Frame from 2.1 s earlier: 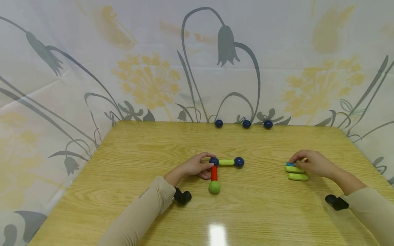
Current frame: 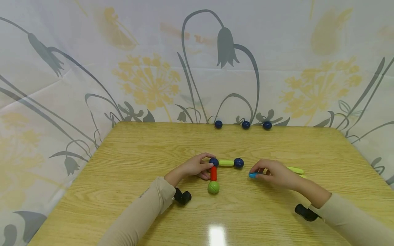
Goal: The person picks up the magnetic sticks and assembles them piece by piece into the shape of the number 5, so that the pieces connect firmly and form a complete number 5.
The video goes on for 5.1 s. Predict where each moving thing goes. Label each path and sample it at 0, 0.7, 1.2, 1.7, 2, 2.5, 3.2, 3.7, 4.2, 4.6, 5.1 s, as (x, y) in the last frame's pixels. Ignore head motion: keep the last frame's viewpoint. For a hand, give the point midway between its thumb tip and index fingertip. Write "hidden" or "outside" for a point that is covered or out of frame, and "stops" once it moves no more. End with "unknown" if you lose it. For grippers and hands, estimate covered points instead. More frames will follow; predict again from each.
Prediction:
light blue magnetic stick: (254, 175) (243, 181) (233, 183) (226, 187) (227, 190) stops
right hand: (253, 174) (242, 179) (233, 183) (226, 187) (225, 185) (234, 179) (243, 169) (248, 161) (251, 151) (252, 144) (257, 135)

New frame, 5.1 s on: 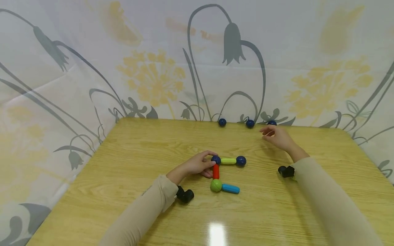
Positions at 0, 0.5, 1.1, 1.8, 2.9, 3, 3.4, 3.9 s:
dark blue ball: (272, 124) (271, 125) (267, 137) (261, 151) (252, 177) (251, 178) (249, 184) (248, 186)
left hand: (218, 159) (218, 158) (218, 159) (219, 158) (215, 164) (215, 168) (218, 181) (220, 181)
right hand: (262, 134) (271, 127) unknown

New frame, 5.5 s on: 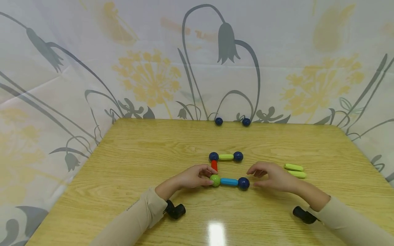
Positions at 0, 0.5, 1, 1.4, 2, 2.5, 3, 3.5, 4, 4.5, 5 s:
lime green magnetic stick: (297, 175) (297, 175) (297, 175) (297, 175) (295, 176) (290, 181) (280, 184) (268, 192) (253, 195) (246, 196) (246, 197)
right hand: (251, 179) (263, 178) (277, 178) (286, 178) (295, 177) (289, 180) (276, 183) (265, 187) (250, 184) (243, 183) (246, 179)

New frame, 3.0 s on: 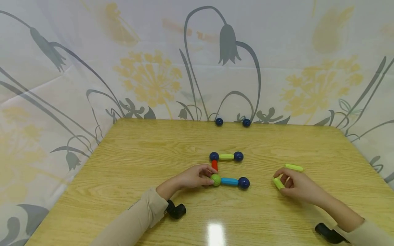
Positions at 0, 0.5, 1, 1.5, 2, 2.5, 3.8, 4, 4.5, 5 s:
lime green magnetic stick: (280, 184) (268, 192) (253, 195) (247, 196) (246, 197) (248, 192) stops
dark blue ball: (246, 123) (246, 123) (246, 123) (246, 123) (246, 123) (246, 123) (246, 123) (247, 123) (245, 135) (248, 146)
right hand: (276, 183) (265, 187) (251, 184) (243, 183) (246, 179) (251, 164) (249, 127) (249, 127) (244, 136) (246, 147)

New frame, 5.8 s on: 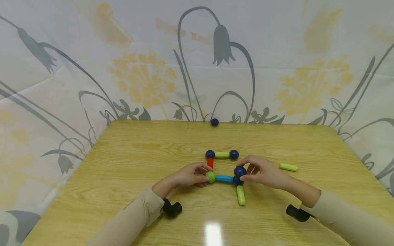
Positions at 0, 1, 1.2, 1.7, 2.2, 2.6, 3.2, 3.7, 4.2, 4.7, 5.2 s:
dark blue ball: (240, 172) (243, 207) (245, 205) (246, 202) stops
lime green magnetic stick: (289, 167) (289, 167) (289, 167) (289, 167) (289, 167) (289, 168) (289, 168) (284, 173) (272, 180) (258, 186) (246, 190)
right hand: (239, 172) (241, 207) (242, 206) (246, 197) (262, 184) (274, 177) (285, 170) (281, 173) (269, 180) (254, 185) (242, 189)

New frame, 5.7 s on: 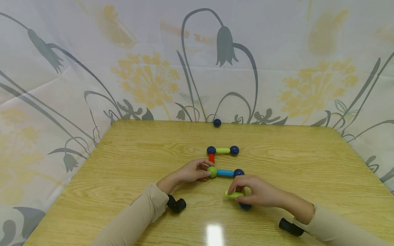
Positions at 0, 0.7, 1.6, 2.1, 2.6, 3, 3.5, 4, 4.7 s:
lime green magnetic stick: (234, 195) (230, 199) (237, 201) (240, 201) stops
dark blue ball: (217, 122) (217, 122) (217, 122) (217, 122) (217, 122) (217, 122) (218, 126) (213, 133) (207, 152)
magnetic stick and ball assembly: (212, 160) (212, 160) (217, 161) (220, 160) stops
left hand: (214, 170) (214, 169) (215, 163) (214, 143) (215, 129) (219, 124) (220, 124) (217, 133) (211, 151)
right hand: (233, 196) (228, 201) (235, 203) (239, 202) stops

